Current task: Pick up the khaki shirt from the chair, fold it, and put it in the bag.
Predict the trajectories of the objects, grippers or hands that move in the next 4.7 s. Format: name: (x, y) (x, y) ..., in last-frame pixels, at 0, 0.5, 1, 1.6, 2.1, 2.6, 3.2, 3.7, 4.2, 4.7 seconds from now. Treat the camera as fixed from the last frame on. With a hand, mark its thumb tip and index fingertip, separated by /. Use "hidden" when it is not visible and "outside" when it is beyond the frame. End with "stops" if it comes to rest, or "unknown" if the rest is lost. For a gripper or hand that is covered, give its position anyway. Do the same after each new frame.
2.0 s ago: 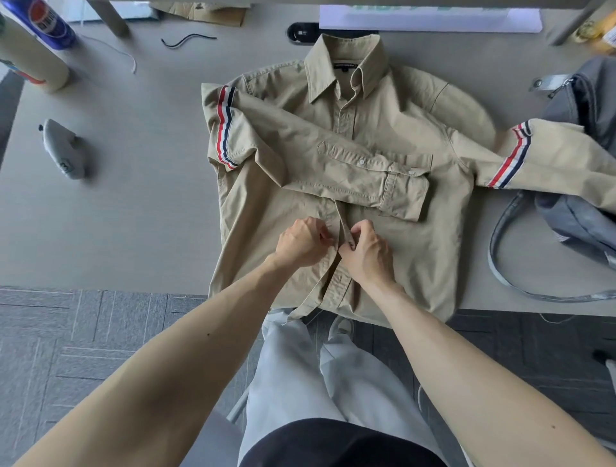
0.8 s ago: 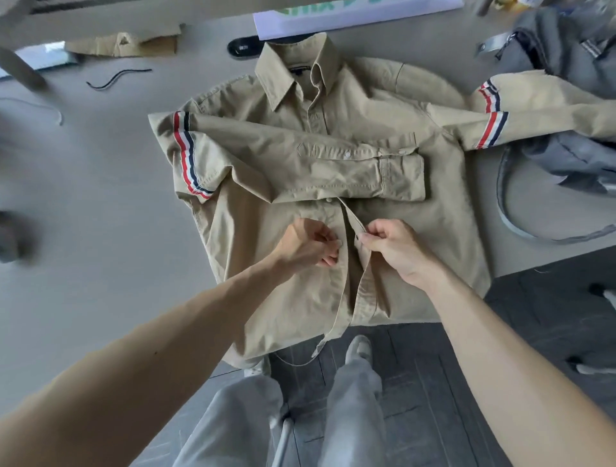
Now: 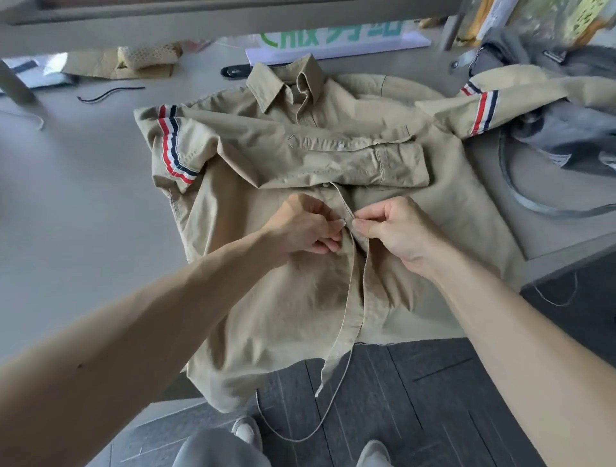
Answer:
khaki shirt: (329, 188) (325, 202) (331, 209) (334, 201) (337, 199) (337, 201) (341, 203) (346, 200) (344, 202) (340, 203)
left hand: (341, 227)/(339, 231) (341, 224)/(341, 229) (332, 236)/(340, 239) (337, 229)/(340, 235) (338, 228)/(341, 235) (333, 232)/(341, 234) (341, 223)/(342, 233) (333, 227)/(337, 228) (337, 227)/(339, 224) (347, 231)/(348, 229)
right hand: (349, 224)/(347, 220) (348, 224)/(349, 218) (342, 227)/(342, 230) (348, 228)/(348, 227) (349, 225)/(347, 228) (349, 232)/(347, 228) (345, 226)/(344, 228) (346, 223)/(348, 234) stops

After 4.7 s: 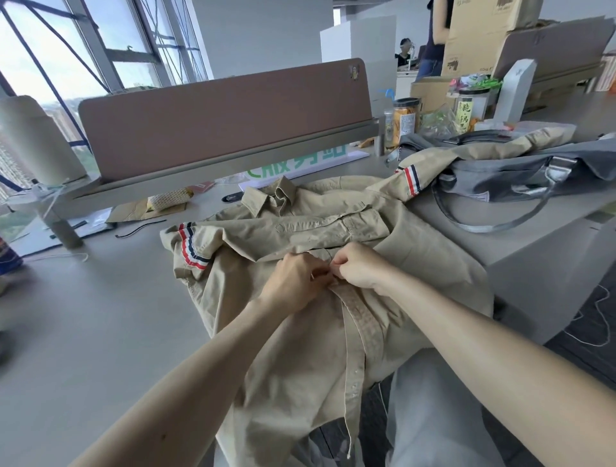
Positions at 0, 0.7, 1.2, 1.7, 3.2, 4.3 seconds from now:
khaki shirt: (321, 255) (328, 268) (333, 279) (337, 297) (355, 291) (351, 289)
left hand: (331, 276)/(332, 275) (318, 288)/(322, 279) (338, 317)/(327, 313) (366, 412)/(353, 392) (390, 326)/(407, 306) (377, 333)/(405, 306)
right hand: (335, 271)/(334, 280) (365, 281)/(361, 276) (369, 335)/(411, 351) (381, 358)/(394, 360) (434, 315)/(475, 325) (441, 305)/(486, 317)

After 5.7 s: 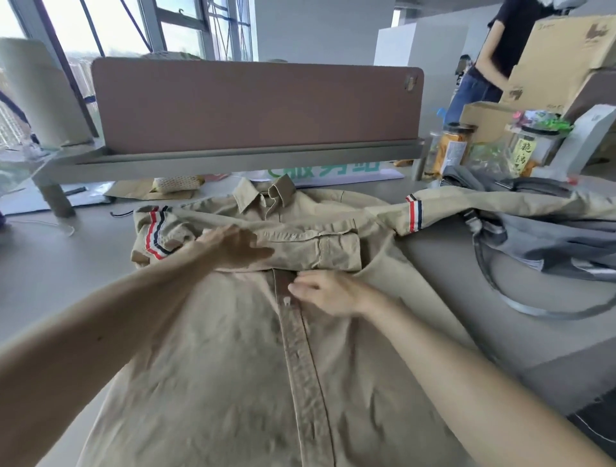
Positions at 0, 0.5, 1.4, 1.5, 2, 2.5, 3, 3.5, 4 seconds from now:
khaki shirt: (287, 303) (299, 274) (302, 260) (304, 260) (315, 251) (289, 283) (285, 298) stops
left hand: (275, 248)/(257, 252) (392, 235)/(378, 203) (397, 255)/(402, 252) (397, 254)/(400, 253) (442, 118)/(445, 125) (258, 43)/(286, 93) (146, 228)/(163, 215) (196, 193)/(209, 185) (209, 263)/(214, 241)
right hand: (287, 287)/(294, 297) (476, 201)/(479, 213) (533, 182)/(523, 206) (539, 195)/(534, 198) (564, 46)/(549, 47) (292, 125)/(296, 133) (273, 253)/(270, 221) (317, 218)/(315, 200) (330, 230)/(329, 214)

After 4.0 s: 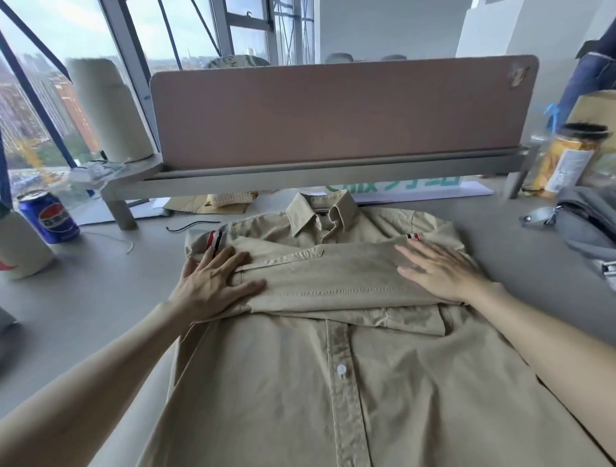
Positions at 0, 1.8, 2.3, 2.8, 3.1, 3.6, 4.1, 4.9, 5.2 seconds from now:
khaki shirt: (339, 342) (355, 401) (340, 330) (331, 287) (332, 282) (335, 284) (334, 290) (328, 302) (331, 313)
right hand: (398, 268)/(396, 243) (576, 381)/(579, 421) unknown

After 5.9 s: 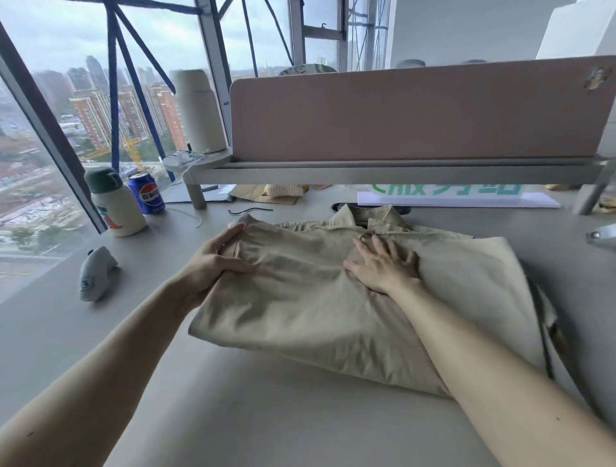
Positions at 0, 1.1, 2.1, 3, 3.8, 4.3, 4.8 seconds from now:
khaki shirt: (371, 303) (443, 313) (437, 317) (436, 313) (440, 308) (437, 307) (438, 229)
left hand: (253, 273)/(251, 228) (517, 308)/(525, 256) (413, 234)/(412, 219) (428, 268)/(409, 243) (392, 337)/(393, 284) (374, 310)/(404, 265) (399, 241)/(393, 251)
right hand: (345, 261)/(357, 237) (531, 257)/(513, 258) (437, 229)/(446, 219) (437, 247)/(447, 231) (499, 339)/(482, 288) (555, 316)/(493, 264) (487, 253)/(502, 268)

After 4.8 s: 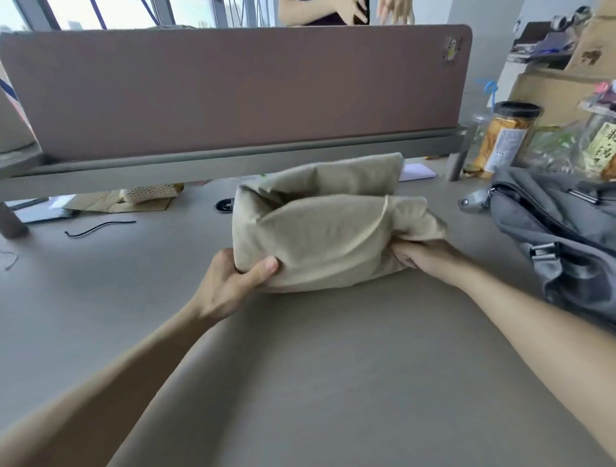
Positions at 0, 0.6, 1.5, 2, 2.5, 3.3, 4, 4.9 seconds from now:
khaki shirt: (327, 229) (316, 261) (306, 270) (321, 300) (336, 336) (606, 203) outside outside
gray duffel bag: (563, 241) (563, 241) (563, 241) (563, 241) (563, 241) (563, 241) (563, 241) outside
left hand: (280, 258)/(280, 265) (255, 252)/(231, 238) (289, 237)/(279, 212) (308, 275)/(289, 245) (302, 302)/(239, 269) (510, 154)/(496, 130) (606, 232)/(576, 223) outside
right hand: (380, 243)/(395, 261) (374, 244)/(398, 261) (313, 241)/(327, 219) (335, 278)/(355, 249) (402, 341)/(420, 304) outside outside outside

